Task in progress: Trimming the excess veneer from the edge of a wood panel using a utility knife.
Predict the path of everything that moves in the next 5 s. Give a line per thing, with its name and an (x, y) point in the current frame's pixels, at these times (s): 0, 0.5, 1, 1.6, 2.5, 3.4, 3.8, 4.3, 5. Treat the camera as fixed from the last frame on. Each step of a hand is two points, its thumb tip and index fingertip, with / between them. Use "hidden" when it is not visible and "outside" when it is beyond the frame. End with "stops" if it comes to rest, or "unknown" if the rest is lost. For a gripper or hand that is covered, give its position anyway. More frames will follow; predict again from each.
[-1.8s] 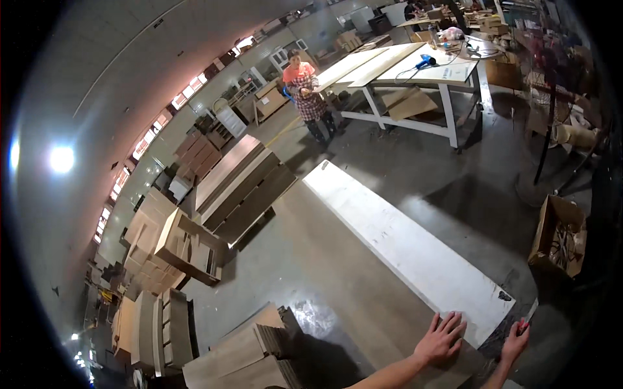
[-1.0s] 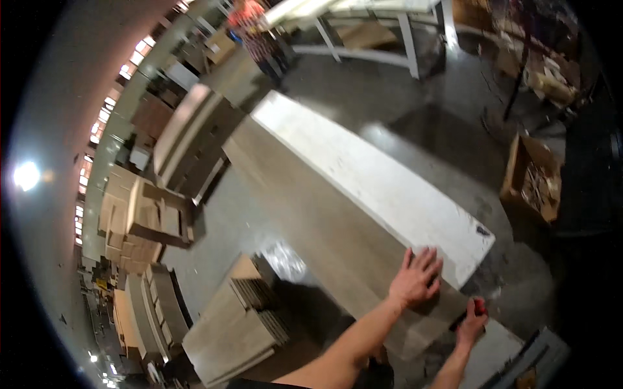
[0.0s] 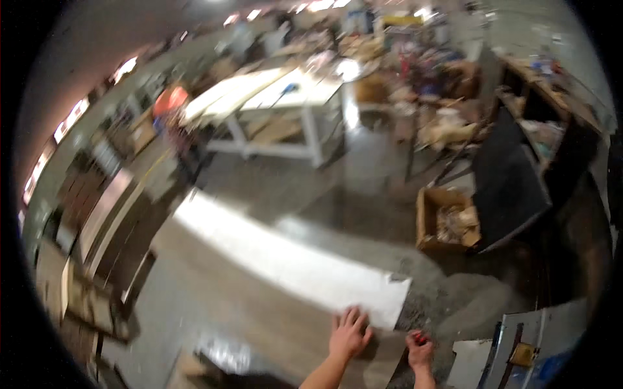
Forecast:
long wood-grain veneered panel: (255, 309) (272, 296) (275, 301) (276, 301) (278, 299) (276, 303) (278, 308) (315, 319) (322, 325)
red and black utility knife: (419, 337) (425, 334) (423, 343) (397, 388) (405, 383) (407, 378) (405, 371) (446, 342) (441, 350)
left hand: (371, 326)/(366, 311) (378, 322)/(375, 306) (379, 324)/(379, 308) (378, 320)/(375, 305) stops
right hand: (410, 338)/(415, 339) (413, 329)/(416, 330) (414, 337)/(416, 339) (386, 382)/(387, 387) (418, 362)/(415, 367) (419, 363)/(409, 371) (399, 364)/(402, 370) (427, 322)/(430, 330) (406, 347)/(414, 351)

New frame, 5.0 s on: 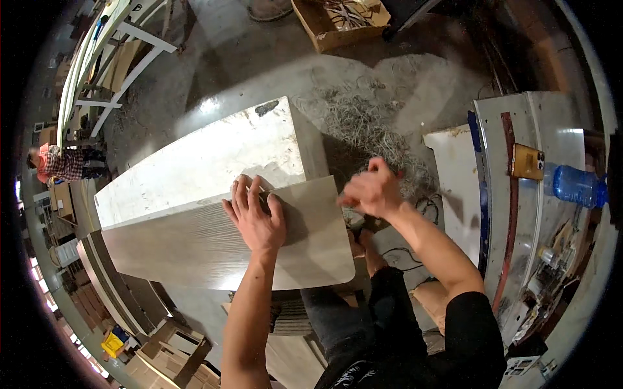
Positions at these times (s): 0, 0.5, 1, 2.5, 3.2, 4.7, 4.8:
long wood-grain veneered panel: (222, 245) (207, 248) hidden (235, 253) (241, 249) (169, 262) (166, 265)
red and black utility knife: (391, 175) (349, 166) (369, 224) (396, 269) (349, 304) (228, 315) (209, 315)
right hand: (338, 197)/(356, 195) (329, 173)/(334, 174) (361, 225)/(362, 206) (360, 284)/(347, 281) (335, 289)/(333, 280) (224, 306)/(222, 299) (206, 306)/(203, 300)

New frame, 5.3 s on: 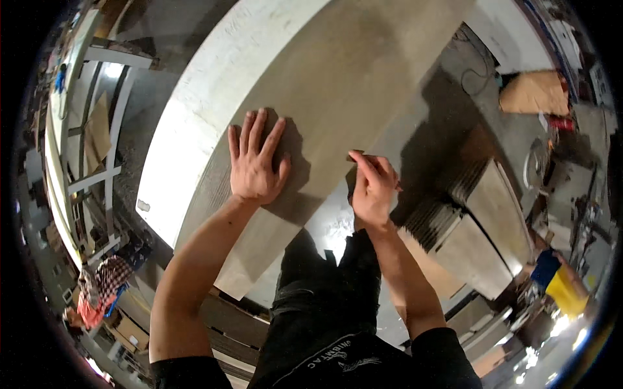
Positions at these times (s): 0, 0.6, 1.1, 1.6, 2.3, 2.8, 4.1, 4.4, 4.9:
long wood-grain veneered panel: (336, 107) (282, 190) (258, 219) (242, 201) (241, 124) (263, 101) (308, 65) (312, 65) (327, 50)
red and black utility knife: (391, 183) (318, 268) (289, 290) (271, 287) (233, 166) (263, 172) (463, 78) (466, 38) outside
left hand: (283, 156)/(281, 119) (280, 180)/(276, 150) (228, 250)/(228, 229) (217, 235)/(216, 214) (219, 211)/(212, 185) (204, 194)/(188, 174) (367, 101)/(361, 68) (380, 61)/(383, 26) (385, 59)/(379, 24)
right hand: (363, 171)/(355, 154) (291, 258)/(287, 250) (267, 283)/(260, 277) (256, 291)/(254, 288) (229, 162)/(229, 139) (261, 183)/(268, 166) (451, 88)/(449, 83) (459, 44)/(457, 48) outside

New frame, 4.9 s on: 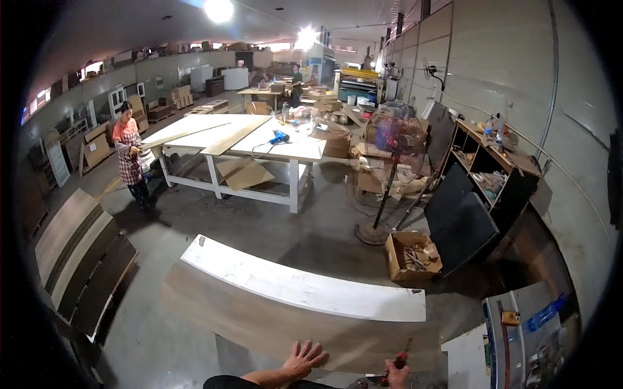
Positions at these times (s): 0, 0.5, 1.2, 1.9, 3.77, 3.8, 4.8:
long wood-grain veneered panel: (292, 333) (315, 336) (303, 338) (318, 319) (333, 340) (334, 341) (369, 346)
red and black utility knife: (401, 360) (437, 359) (449, 355) (460, 320) (445, 363) (445, 364) (446, 382)
left hand: (308, 365)/(327, 351) (349, 372)/(356, 355) (346, 372)/(359, 359) (340, 301)/(322, 292) (371, 372)/(362, 360) (376, 374)/(366, 363) (425, 372)/(430, 378)
right hand: (387, 358)/(391, 361) (427, 363)/(436, 361) (441, 357)/(442, 357) (463, 315)/(455, 310) (440, 366)/(441, 365) (438, 367)/(439, 367) (446, 382)/(447, 379)

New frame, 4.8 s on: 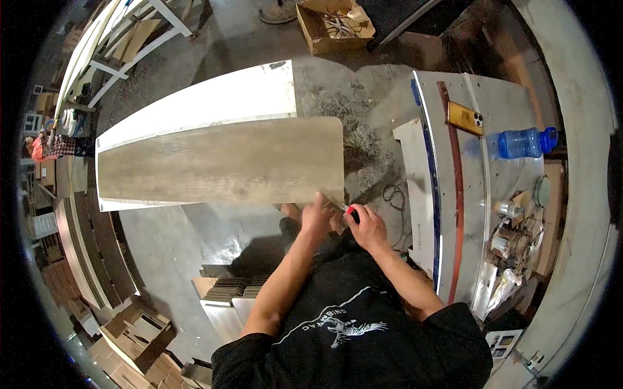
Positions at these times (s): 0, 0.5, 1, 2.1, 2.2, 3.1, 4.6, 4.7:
long wood-grain veneered panel: (219, 163) (216, 165) (216, 165) (211, 165) (209, 164) (202, 169) (208, 170) (212, 169)
red and black utility knife: (351, 212) (358, 167) (355, 208) (350, 180) (353, 164) (335, 124) (255, 314) (245, 311)
left hand: (317, 190)/(330, 198) (322, 194)/(326, 200) (321, 195)/(327, 207) (317, 194)/(322, 204) (319, 194)/(322, 205) (274, 199)/(278, 201) (205, 230)/(208, 233) (192, 222)/(200, 229)
right hand: (348, 213)/(355, 205) (354, 167)/(360, 162) (352, 210)/(358, 201) (346, 180)/(353, 173) (349, 165)/(356, 161) (327, 129)/(332, 123) (262, 310)/(275, 305) (249, 307)/(258, 303)

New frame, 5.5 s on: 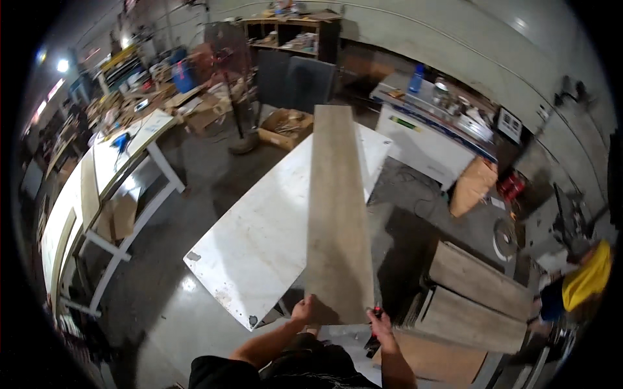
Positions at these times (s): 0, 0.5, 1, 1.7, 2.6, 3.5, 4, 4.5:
long wood-grain veneered panel: (338, 214) (322, 260) (311, 235) (301, 226) (286, 264) (282, 269) (281, 272) (289, 263)
red and black utility knife: (377, 312) (327, 383) (299, 340) (276, 331) (257, 347) (268, 355) (303, 309) (286, 355)
left hand: (312, 293)/(313, 302) (266, 346)/(260, 350) (247, 294)/(245, 292) (256, 282)/(253, 266) (248, 284)/(246, 267) (248, 287)/(246, 270) stops
right hand: (368, 312)/(372, 313) (319, 380)/(322, 383) (287, 337)/(293, 336) (271, 327)/(278, 327) (253, 347)/(262, 348) (263, 354)/(274, 352) (300, 307)/(309, 306) (284, 353)/(293, 350)

